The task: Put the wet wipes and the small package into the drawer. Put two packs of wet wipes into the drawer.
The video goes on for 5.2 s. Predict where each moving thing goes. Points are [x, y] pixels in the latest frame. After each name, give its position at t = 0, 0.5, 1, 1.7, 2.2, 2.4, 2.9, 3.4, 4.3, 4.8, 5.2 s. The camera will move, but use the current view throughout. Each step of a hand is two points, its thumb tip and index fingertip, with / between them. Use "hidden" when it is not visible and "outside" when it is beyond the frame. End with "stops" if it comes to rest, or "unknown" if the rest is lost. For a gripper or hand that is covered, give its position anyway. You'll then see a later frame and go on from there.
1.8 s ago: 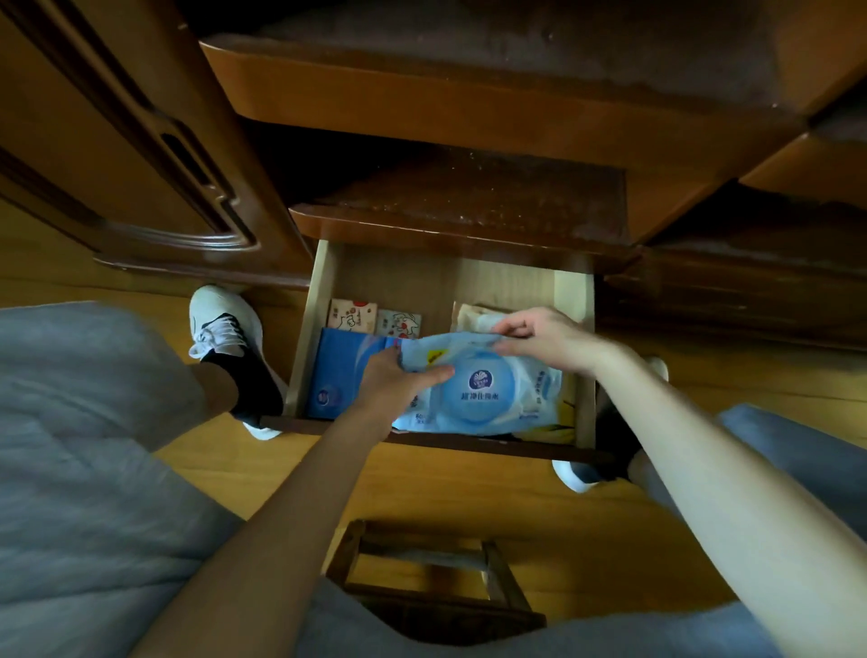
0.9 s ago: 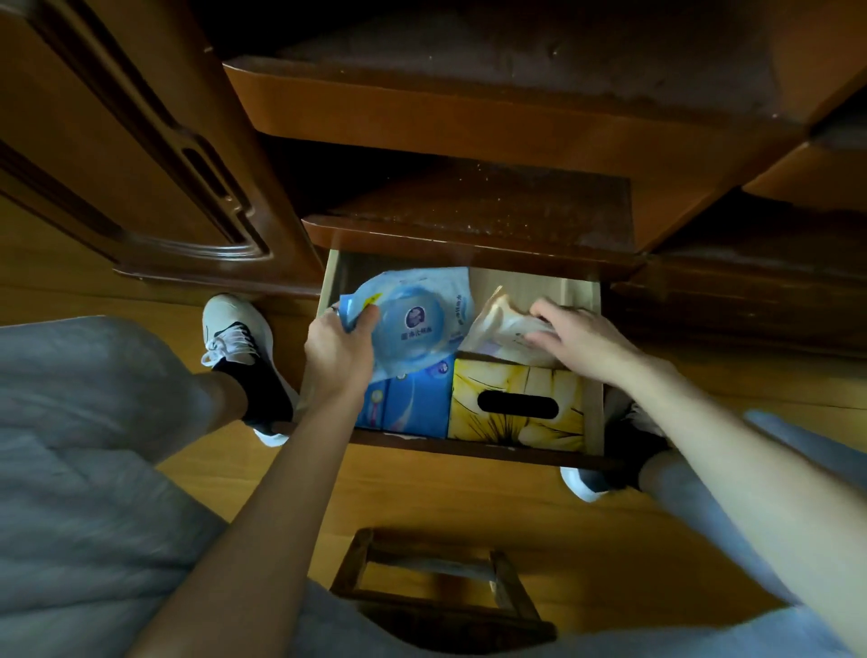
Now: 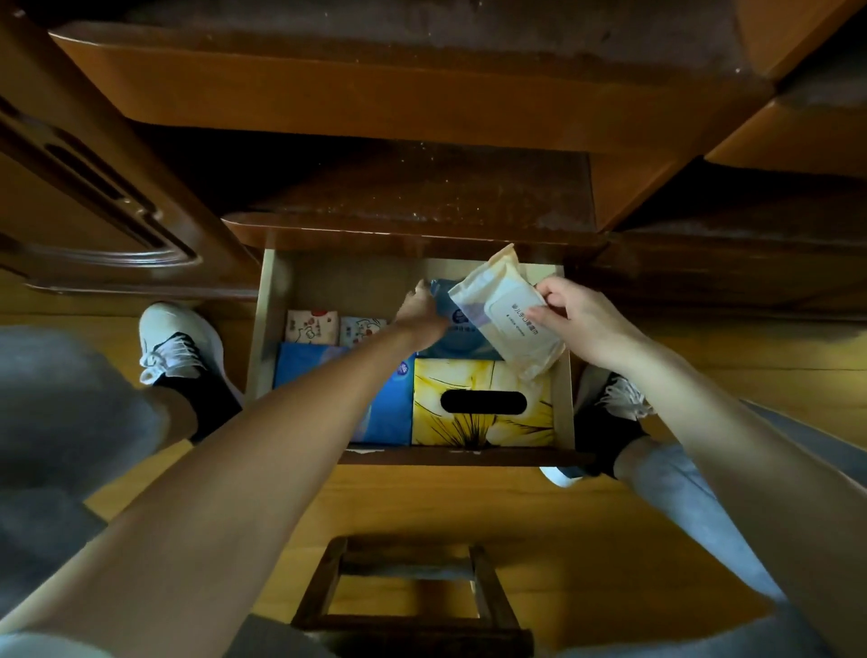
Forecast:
light blue wet wipes pack: [461, 326] [465, 306] stops
cream wet wipes pack: [508, 312] [472, 316] [472, 309] [451, 324] [451, 324] [450, 324] [459, 327] stops
left hand: [445, 320]/[428, 282] [422, 321]/[404, 316] [395, 318]/[390, 300] [394, 335]/[397, 324] [409, 333]/[399, 309] [407, 328]/[401, 312] [380, 305]/[392, 304] unknown
right hand: [525, 306]/[528, 305] [485, 299]/[487, 294] [482, 292]/[484, 287] [465, 317]/[449, 293] [445, 324]/[437, 280] [445, 323]/[437, 282] [510, 322]/[502, 299] unknown

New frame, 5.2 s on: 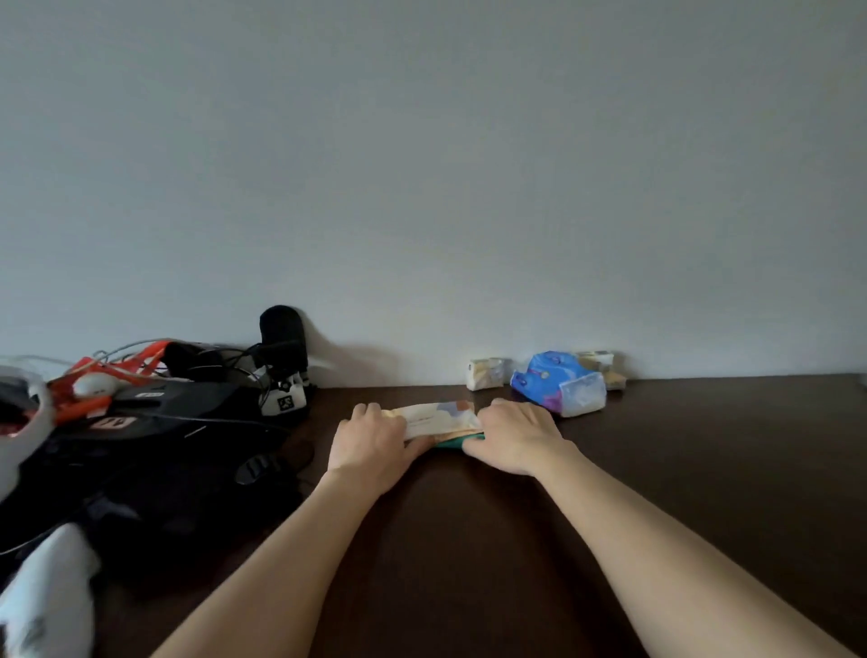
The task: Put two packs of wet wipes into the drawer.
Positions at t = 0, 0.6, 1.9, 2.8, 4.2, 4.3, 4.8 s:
cream and lilac wet wipes pack: [433, 419] outside outside outside outside outside outside
teal and white wet wipes pack: [455, 441] outside outside outside outside outside outside
left hand: [433, 434]/[397, 430] outside outside outside outside outside outside
right hand: [466, 438]/[486, 431] outside outside outside outside outside outside

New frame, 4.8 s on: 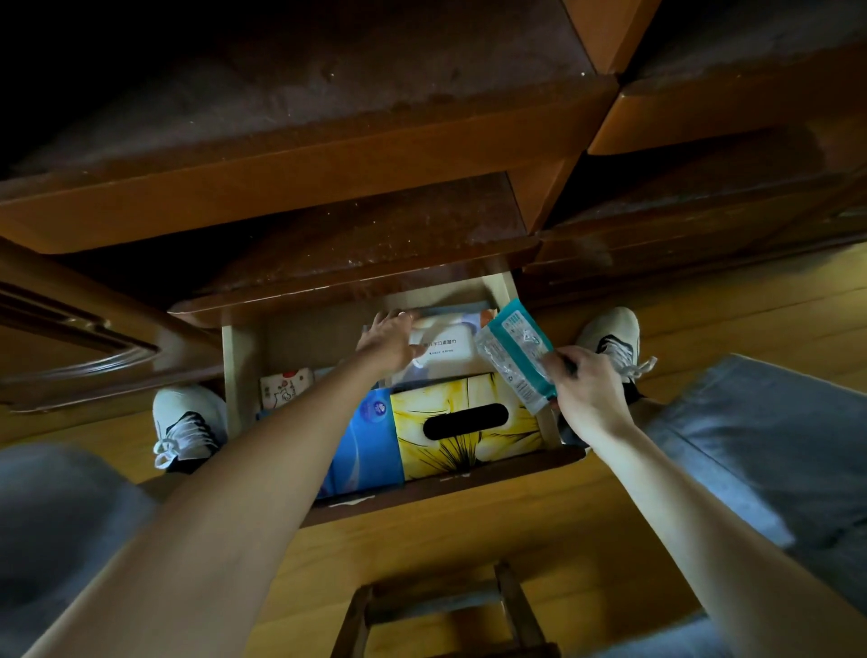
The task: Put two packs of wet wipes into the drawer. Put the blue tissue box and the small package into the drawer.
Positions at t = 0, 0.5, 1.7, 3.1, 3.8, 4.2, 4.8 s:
cream and lilac wet wipes pack: [442, 345] [415, 345] stops
teal and white wet wipes pack: [519, 357] [472, 378] [438, 342] hidden hidden hidden hidden
left hand: [426, 347]/[416, 314] [472, 388]/[466, 368] [426, 334]/[421, 315] unknown
right hand: [547, 348]/[541, 356] [502, 363]/[494, 362] [528, 374]/[520, 343] unknown

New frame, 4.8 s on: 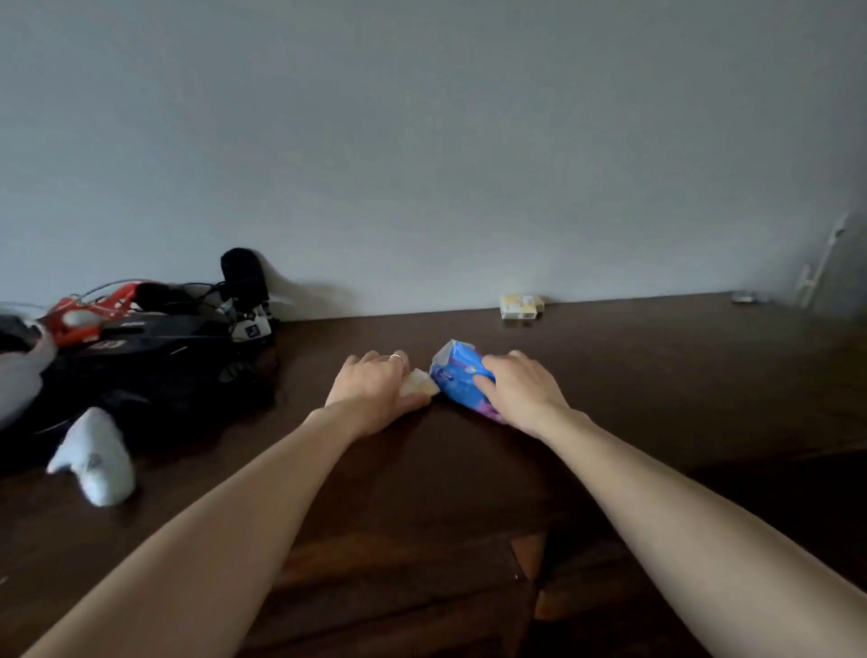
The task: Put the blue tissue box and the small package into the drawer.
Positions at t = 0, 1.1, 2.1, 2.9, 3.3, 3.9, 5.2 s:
blue and purple soft tissue pack: [466, 380] outside outside outside outside outside outside
small yellow pocket tissue pack: [419, 385] outside outside stops
left hand: [427, 393]/[403, 374] outside outside outside outside outside outside
right hand: [477, 373]/[486, 381] outside outside outside outside outside outside

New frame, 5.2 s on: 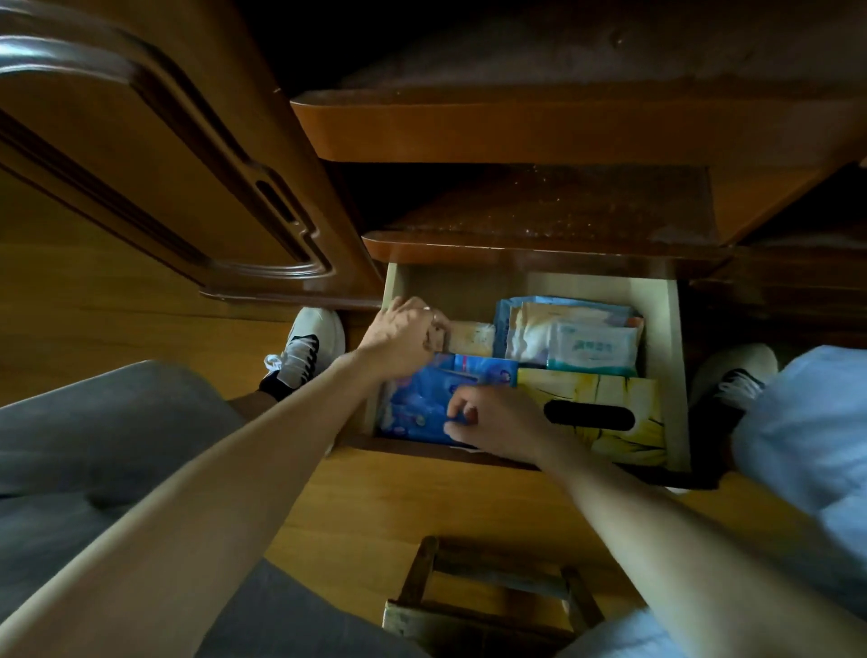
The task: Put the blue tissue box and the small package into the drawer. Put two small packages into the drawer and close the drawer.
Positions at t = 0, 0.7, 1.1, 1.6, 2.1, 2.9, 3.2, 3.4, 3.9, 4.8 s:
left hand: [432, 345]/[447, 321] [489, 341]/[469, 336] [481, 316]/[473, 327] [492, 254]/[507, 253] unknown
right hand: [445, 425]/[450, 417] [450, 416]/[449, 417] [458, 393]/[465, 409] [579, 347]/[575, 381] unknown

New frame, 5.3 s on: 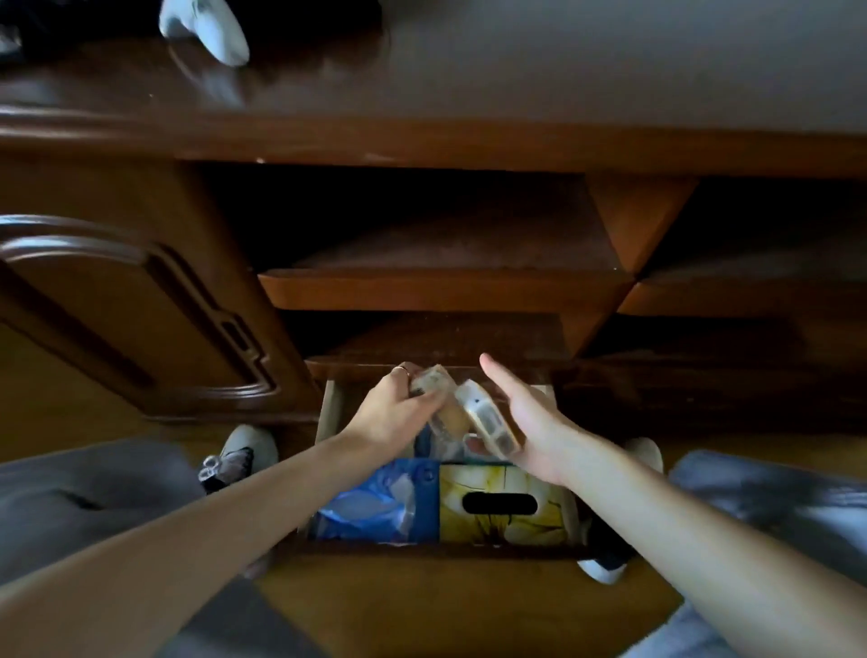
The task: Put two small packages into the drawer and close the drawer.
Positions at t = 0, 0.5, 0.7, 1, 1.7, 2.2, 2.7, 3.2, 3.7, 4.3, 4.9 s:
small yellow pocket tissue pack: [486, 418] [449, 463] [440, 447] [392, 425] [350, 436] stops
small yellow pocket tissue pack: [439, 396] [367, 435] [337, 428] [300, 421] [309, 445] [400, 426] [386, 440] [380, 441] [394, 443] stops
wooden drawer: [444, 472] [444, 472] [444, 472] [444, 472] [444, 472] [444, 472] [444, 472] [444, 472] [444, 472] [444, 472] [438, 429]
left hand: [442, 389]/[434, 386] [355, 439]/[352, 424] [320, 430]/[314, 426] [284, 426]/[278, 423] [302, 455]/[290, 445] [309, 455]/[298, 447] [325, 463]/[311, 461] [331, 464]/[317, 461] [378, 559]/[381, 500] [366, 545]/[377, 517] [357, 473]/[340, 481]
right hand: [468, 360]/[464, 385] [440, 449]/[439, 436] [443, 456]/[439, 426] [396, 433]/[400, 409] [356, 416]/[361, 398] [411, 423]/[405, 413] [389, 435]/[375, 412] [377, 439]/[366, 412] [449, 535]/[454, 493] [498, 542]/[499, 512] [512, 480]/[519, 480]

